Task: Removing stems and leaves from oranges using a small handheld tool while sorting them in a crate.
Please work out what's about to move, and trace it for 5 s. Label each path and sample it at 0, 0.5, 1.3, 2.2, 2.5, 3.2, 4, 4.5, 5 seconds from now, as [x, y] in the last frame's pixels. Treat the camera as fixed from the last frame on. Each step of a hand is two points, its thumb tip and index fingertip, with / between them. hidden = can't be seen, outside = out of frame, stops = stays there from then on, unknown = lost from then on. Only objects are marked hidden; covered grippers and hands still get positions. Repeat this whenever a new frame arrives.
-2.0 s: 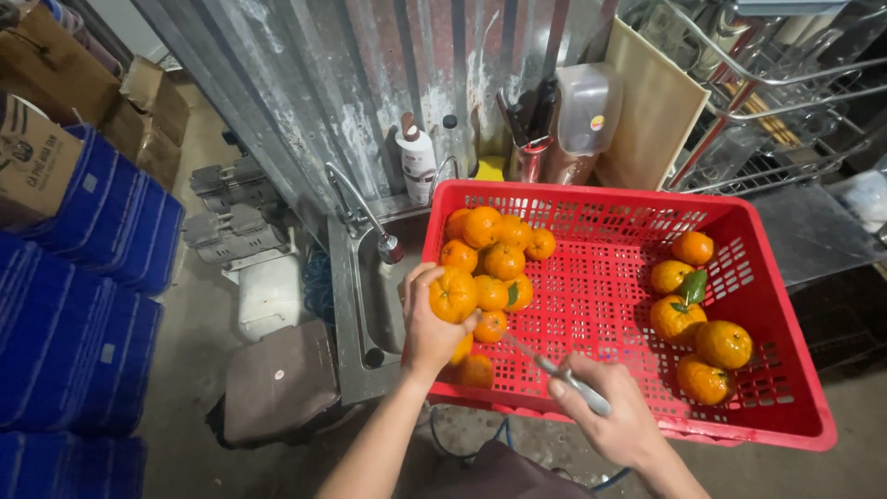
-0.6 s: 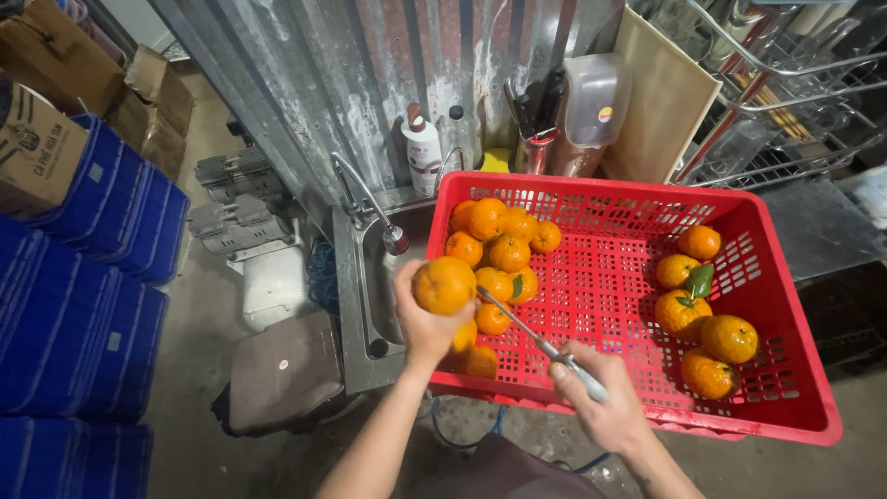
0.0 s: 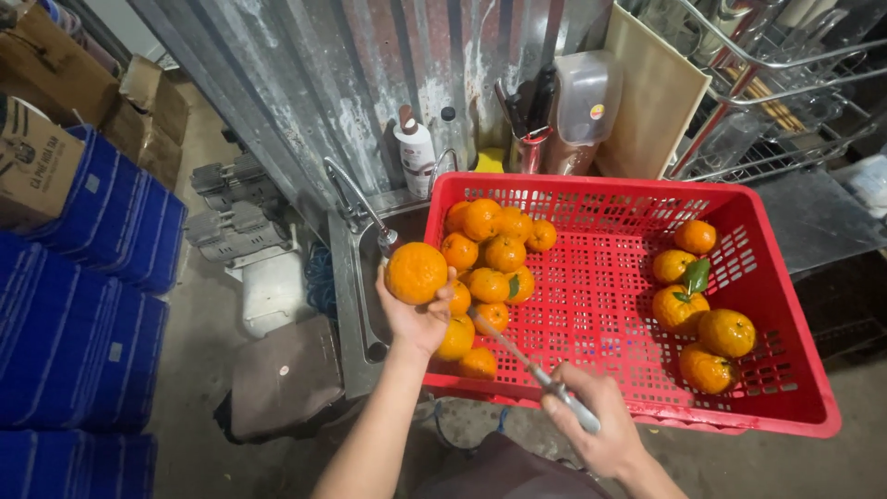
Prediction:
metal air blow gun with blue hose: [554, 388] [625, 403] [708, 477] [690, 411] [640, 388] [546, 389] [566, 376] [569, 377] [558, 392]
large orange: [416, 273] [508, 250] [725, 275] [714, 276] stops
orange: [504, 252] [504, 252] [504, 252] [531, 238] [492, 251] [406, 290] [445, 288] [455, 288] [445, 282]
left hand: [384, 263]/[435, 262] [480, 238]/[515, 244] [706, 301]/[705, 254] [538, 257]/[532, 220] [475, 234]/[493, 237] [375, 276]/[415, 273] [437, 305]/[428, 269] [467, 311]/[453, 263] [463, 291]/[436, 258]
right hand: [543, 397]/[557, 409] [609, 405]/[628, 427] outside/[675, 469] [711, 421]/[654, 430] [647, 404]/[627, 387] [533, 389]/[537, 413] [565, 384]/[561, 405] [564, 385]/[565, 408] [549, 401]/[560, 413]

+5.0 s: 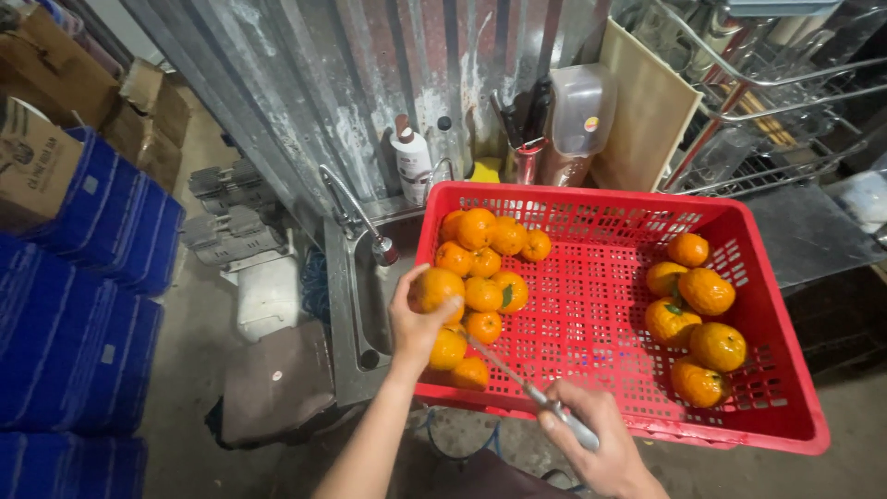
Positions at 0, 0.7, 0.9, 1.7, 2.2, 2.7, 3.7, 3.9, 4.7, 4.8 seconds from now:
metal air blow gun with blue hose: [549, 405] [576, 427] [616, 423] [765, 478] [694, 434] [680, 451] [543, 423] [548, 421] [561, 418] [571, 416]
orange: [438, 292] [458, 290] [495, 290] [657, 382] [649, 380] stops
orange with a green leaf: [509, 291] [509, 291] [509, 291] [509, 291] [529, 291] [552, 290] [450, 295] [463, 282] [476, 292] [483, 291]
left hand: [457, 301]/[430, 268] [432, 273]/[473, 278] [487, 290]/[485, 275] [651, 405]/[660, 363] [521, 316]/[535, 279] [558, 321]/[564, 274] [424, 279]/[458, 274] [462, 215]/[511, 209] [459, 268]/[486, 263] [459, 290]/[459, 266]
right hand: [540, 414]/[551, 426] [576, 433]/[578, 439] [609, 427]/[608, 448] [775, 484]/[727, 490] [713, 443]/[667, 446] [707, 461]/[660, 449] [534, 423]/[540, 430] unknown

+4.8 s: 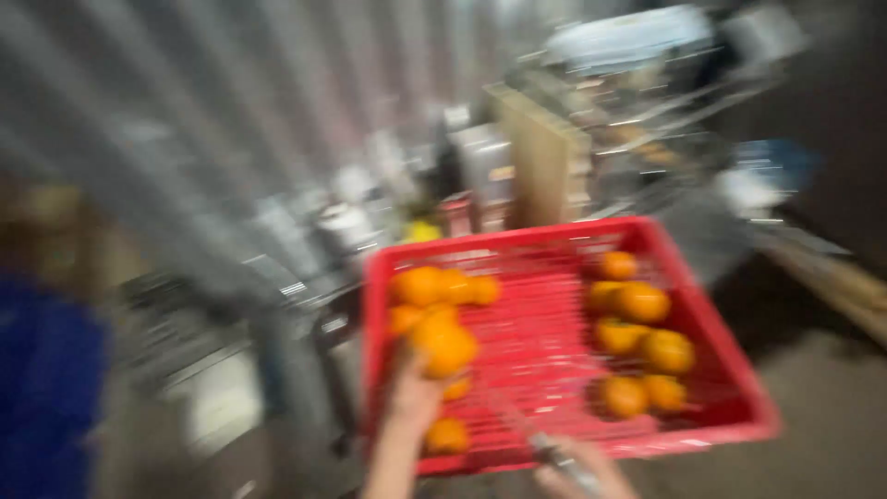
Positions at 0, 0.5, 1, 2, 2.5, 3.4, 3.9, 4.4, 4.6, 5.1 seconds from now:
metal air blow gun with blue hose: [552, 455] [541, 428] [547, 421] [577, 384] [587, 384] [566, 407] [565, 337] [562, 341] [566, 338] [563, 354]
orange with a green leaf: [441, 347] [421, 345] [420, 352] [427, 332] [426, 328] [420, 341] [430, 317] [442, 332] stops
left hand: [417, 351]/[414, 326] [438, 365]/[403, 327] [446, 373]/[411, 329] [456, 354]/[417, 306] [426, 323]/[410, 314] [384, 332]/[424, 328] [398, 304]/[420, 305] [432, 331]/[439, 323] [431, 325]/[431, 315] [451, 329]/[424, 317]
right hand: [535, 471]/[536, 440] [526, 453]/[539, 461] [533, 449]/[551, 462] [561, 402]/[573, 426] [586, 375]/[588, 409] [559, 417]/[566, 436] [553, 326]/[558, 368] [551, 329]/[556, 366] [553, 323]/[556, 363] [549, 352]/[558, 384]

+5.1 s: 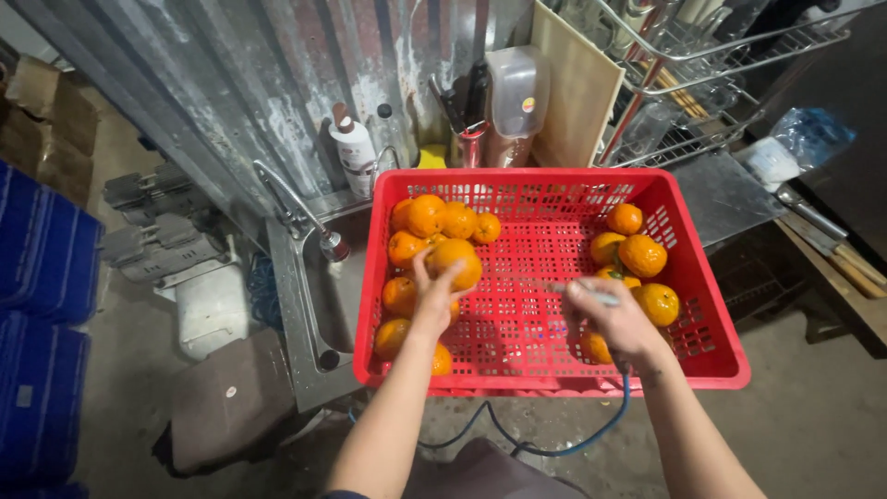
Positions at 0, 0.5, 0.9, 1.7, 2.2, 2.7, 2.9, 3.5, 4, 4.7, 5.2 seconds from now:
metal air blow gun with blue hose: [574, 291] [589, 304] [658, 320] [669, 325] [596, 310] [564, 281] [548, 287] [547, 286] [542, 292] [533, 271] [547, 267]
orange with a green leaf: [453, 263] [459, 262] [525, 255] [580, 232] stops
orange: [425, 213] [425, 213] [425, 213] [425, 213] [428, 213] [437, 252] [438, 245] [441, 243] [442, 241] [433, 242] [434, 243]
left hand: [458, 259]/[431, 245] [434, 244]/[461, 254] [529, 244]/[523, 252] [582, 251]/[570, 216] [436, 225]/[442, 197] [430, 238]/[423, 237] [427, 235]/[420, 237] [422, 235]/[444, 228] [420, 236]/[441, 234] [432, 235]/[439, 233] [429, 237]/[439, 235]
right hand: [560, 288]/[563, 319] [576, 295]/[583, 326] [648, 316]/[644, 336] [673, 320]/[651, 339] [595, 296]/[575, 328] [552, 268]/[545, 296] [535, 277]/[534, 307] [534, 286]/[536, 316] [529, 293]/[537, 322] [517, 269]/[526, 296] [530, 267]/[537, 294]

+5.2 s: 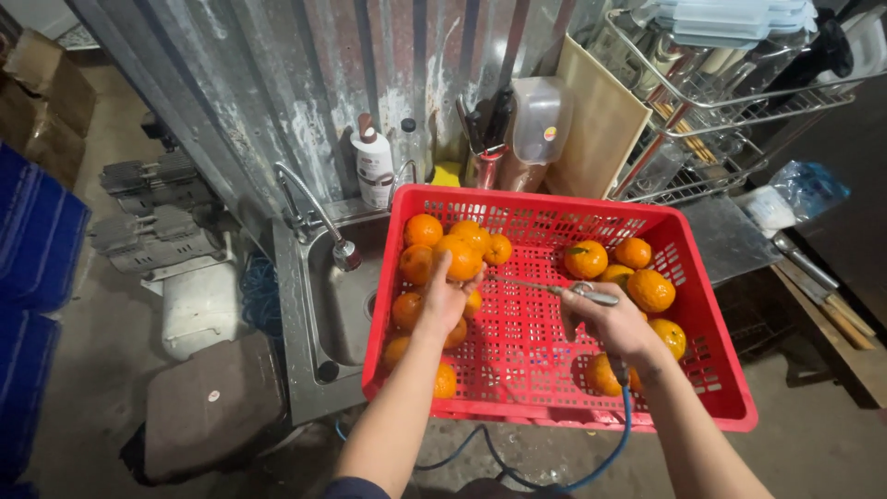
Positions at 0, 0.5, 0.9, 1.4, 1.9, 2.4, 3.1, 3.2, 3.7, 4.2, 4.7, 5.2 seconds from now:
metal air blow gun with blue hose: [574, 291] [578, 289] [584, 250] [596, 242] [654, 287] [699, 358] [686, 325] [681, 289] [565, 281] [554, 291] [556, 259] [555, 268]
orange: [459, 256] [448, 254] [455, 260] [450, 260] [528, 277] [583, 294] [574, 296] stops
orange: [470, 234] [470, 234] [470, 234] [470, 234] [470, 234] [470, 234] [489, 227] [480, 224] [454, 248] [464, 247] [460, 244] [460, 238]
left hand: [447, 249]/[455, 248] [424, 248]/[454, 251] [441, 248]/[445, 247] [439, 250]/[447, 252] [541, 270]/[515, 256] [600, 308]/[574, 277] [506, 242]/[477, 212] [498, 239]/[467, 208] [436, 233]/[443, 237] [441, 223]/[454, 233] [446, 231]/[450, 240] [452, 230]/[444, 233]
right hand: [557, 290]/[561, 317] [558, 283]/[565, 308] [572, 236]/[566, 264] [589, 228]/[585, 261] [655, 273]/[638, 294] [711, 349]/[679, 360] [701, 322]/[664, 337] [695, 291]/[665, 317] [557, 277]/[551, 298] [540, 294]/[540, 311] [533, 255]/[536, 284] [537, 266]/[536, 290]

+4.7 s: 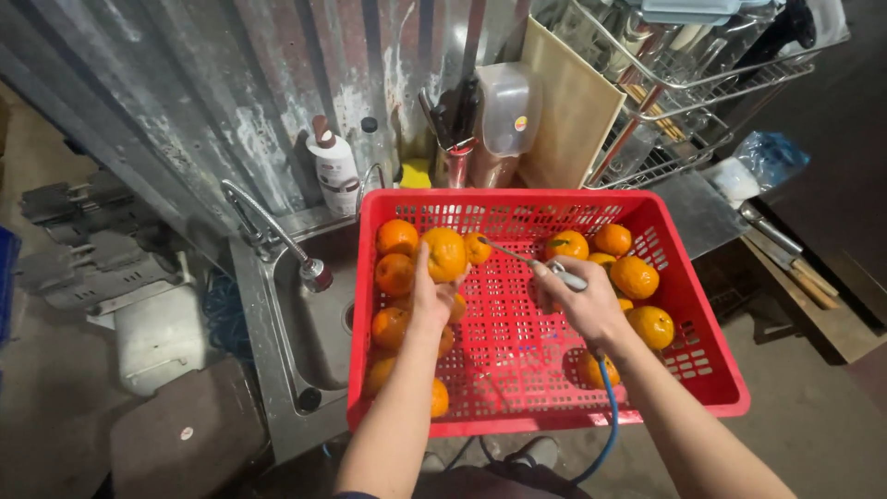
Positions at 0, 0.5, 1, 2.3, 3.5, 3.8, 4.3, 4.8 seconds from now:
metal air blow gun with blue hose: [553, 272] [552, 280] [562, 274] [557, 307] [689, 324] [678, 319] [630, 273] [573, 303]
orange: [443, 255] [444, 250] [458, 250] [427, 251] [606, 260] [610, 262] [601, 261] [601, 261]
small orange: [477, 248] [477, 248] [477, 248] [477, 248] [477, 248] [477, 248] [488, 246] [453, 261]
left hand: [427, 242]/[431, 249] [433, 241]/[424, 242] [477, 269]/[439, 231] [399, 240]/[422, 249] [607, 251]/[569, 245] [590, 240]/[566, 238] [498, 234]/[474, 238] [437, 245]/[452, 250]
right hand: [528, 270]/[534, 300] [532, 280]/[534, 305] [548, 274]/[546, 296] [536, 329]/[540, 328] [674, 319]/[662, 340] [669, 313]/[661, 337] [616, 269]/[610, 297] [559, 293]/[582, 323]

